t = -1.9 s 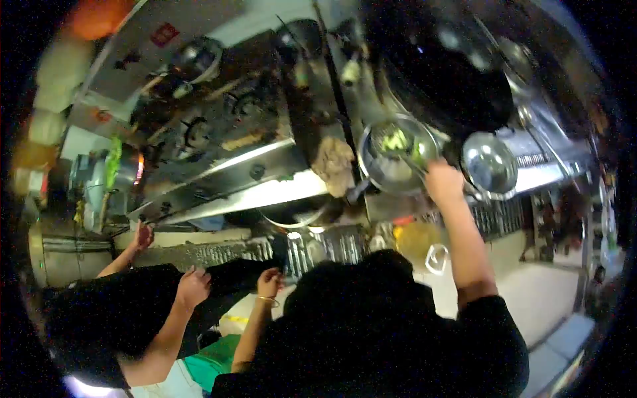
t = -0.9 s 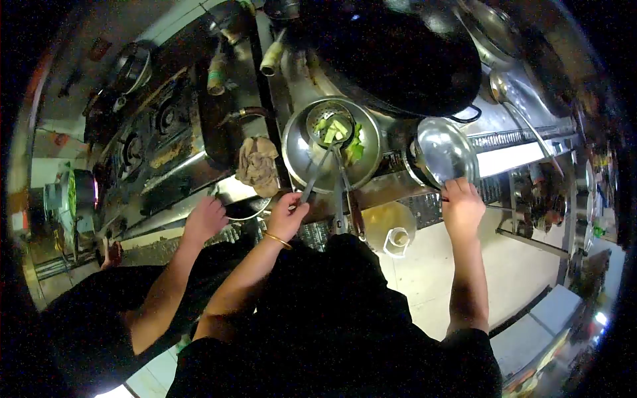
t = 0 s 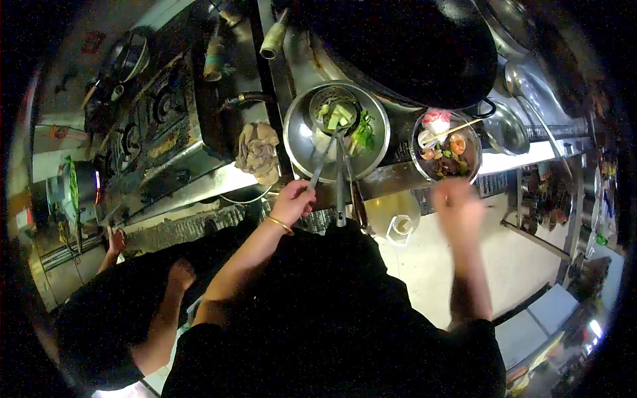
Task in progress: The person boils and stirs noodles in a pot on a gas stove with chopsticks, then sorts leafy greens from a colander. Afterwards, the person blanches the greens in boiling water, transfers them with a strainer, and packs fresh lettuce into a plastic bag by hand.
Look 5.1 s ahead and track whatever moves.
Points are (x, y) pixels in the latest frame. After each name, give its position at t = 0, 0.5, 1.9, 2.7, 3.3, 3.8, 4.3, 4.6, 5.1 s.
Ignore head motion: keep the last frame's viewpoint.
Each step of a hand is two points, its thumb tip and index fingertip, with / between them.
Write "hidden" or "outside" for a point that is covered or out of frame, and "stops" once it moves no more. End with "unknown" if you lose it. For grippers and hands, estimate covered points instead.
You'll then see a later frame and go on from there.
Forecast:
perforated skimmer with dark handle: (335, 112) (329, 118) (366, 126) (318, 119) (321, 119) (316, 122) (342, 115) stops
flat-handled steel scoop: (338, 119) (336, 110) (326, 128) (314, 135) (314, 135) (314, 135) hidden hidden hidden
pale green vegetable pieces: (337, 116) (335, 110) (453, 149) (453, 149) (453, 149) (453, 149) hidden hidden hidden
blanched leafy greens: (363, 133) (363, 133) (363, 133) (355, 133) (357, 137) (404, 145) (450, 155) stops
left hand: (312, 191)/(312, 188) (309, 194)/(315, 194) (302, 195)/(308, 188) (297, 197)/(302, 189) (290, 197)/(298, 183) (286, 200)/(294, 184) (306, 208)/(301, 197) (258, 216)/(256, 209) (252, 309)/(253, 309)
right hand: (441, 190)/(444, 186) (364, 209)/(360, 202) (386, 233)/(398, 208) (365, 138)/(368, 137) (374, 153)/(374, 142) (374, 150)/(373, 149) (454, 160)/(456, 140) (377, 217)/(375, 146) (233, 191)/(228, 176)

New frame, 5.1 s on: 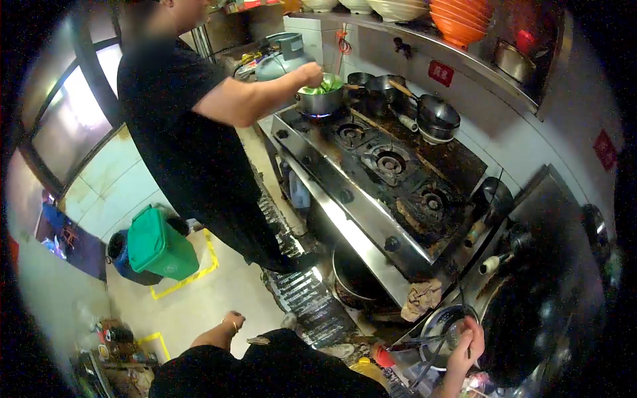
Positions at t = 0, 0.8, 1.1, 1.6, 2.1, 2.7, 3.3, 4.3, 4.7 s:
left hand: (244, 318)/(242, 317) (234, 282)/(234, 285) (247, 284)/(250, 283) (249, 365)/(249, 358) outside outside outside (560, 350)/(559, 354) (562, 367)/(559, 368)
right hand: (469, 331)/(469, 321) (381, 379)/(390, 370) (418, 392)/(430, 385) (428, 383)/(444, 368) outside outside unknown

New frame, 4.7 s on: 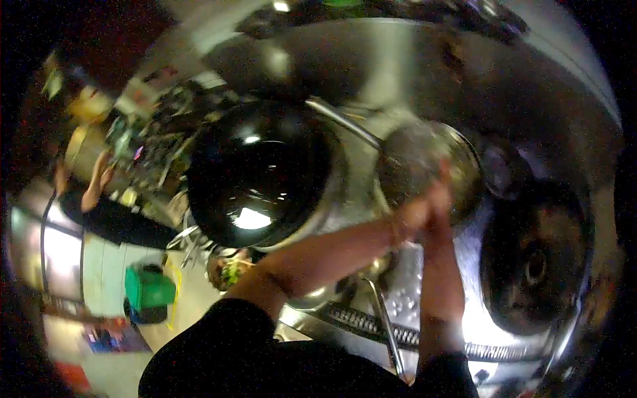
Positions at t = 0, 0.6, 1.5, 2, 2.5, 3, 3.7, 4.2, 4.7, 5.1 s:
left hand: (424, 178)/(434, 183) (336, 279)/(336, 266) outside outside outside outside outside outside outside outside
right hand: (432, 178)/(435, 163) (320, 259)/(330, 238) (180, 394)/(185, 397) (212, 390)/(211, 384) (187, 377)/(187, 371) outside/(167, 394) outside outside outside outside

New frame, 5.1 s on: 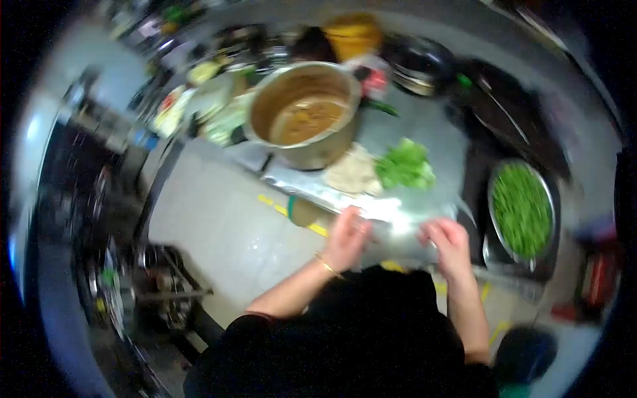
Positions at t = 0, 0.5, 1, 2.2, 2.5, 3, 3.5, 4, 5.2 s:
clear plastic bag: (400, 227) (409, 245) (403, 252) (405, 250) (411, 283) (395, 214) (408, 179) (396, 208) (406, 234)
bunch of fresh lettuce leaves: (405, 166) (405, 166) (405, 166) (405, 166) (405, 166) (405, 166) (406, 175) (407, 196) (416, 226)
left hand: (367, 226)/(363, 213) (367, 246)/(367, 236) (365, 254)/(367, 242) (359, 211)/(369, 211) (401, 231)/(403, 237) (374, 204)/(370, 179) (410, 134)/(410, 156) (406, 181)/(405, 187) (377, 202)/(376, 202)
right hand: (429, 228)/(423, 227) (421, 239)/(420, 247) (427, 246)/(424, 258) (498, 274)/(492, 275) (419, 290)/(411, 274) (432, 221)/(432, 216) (433, 164)/(429, 171) (426, 196)/(426, 194) (468, 233)/(465, 233)

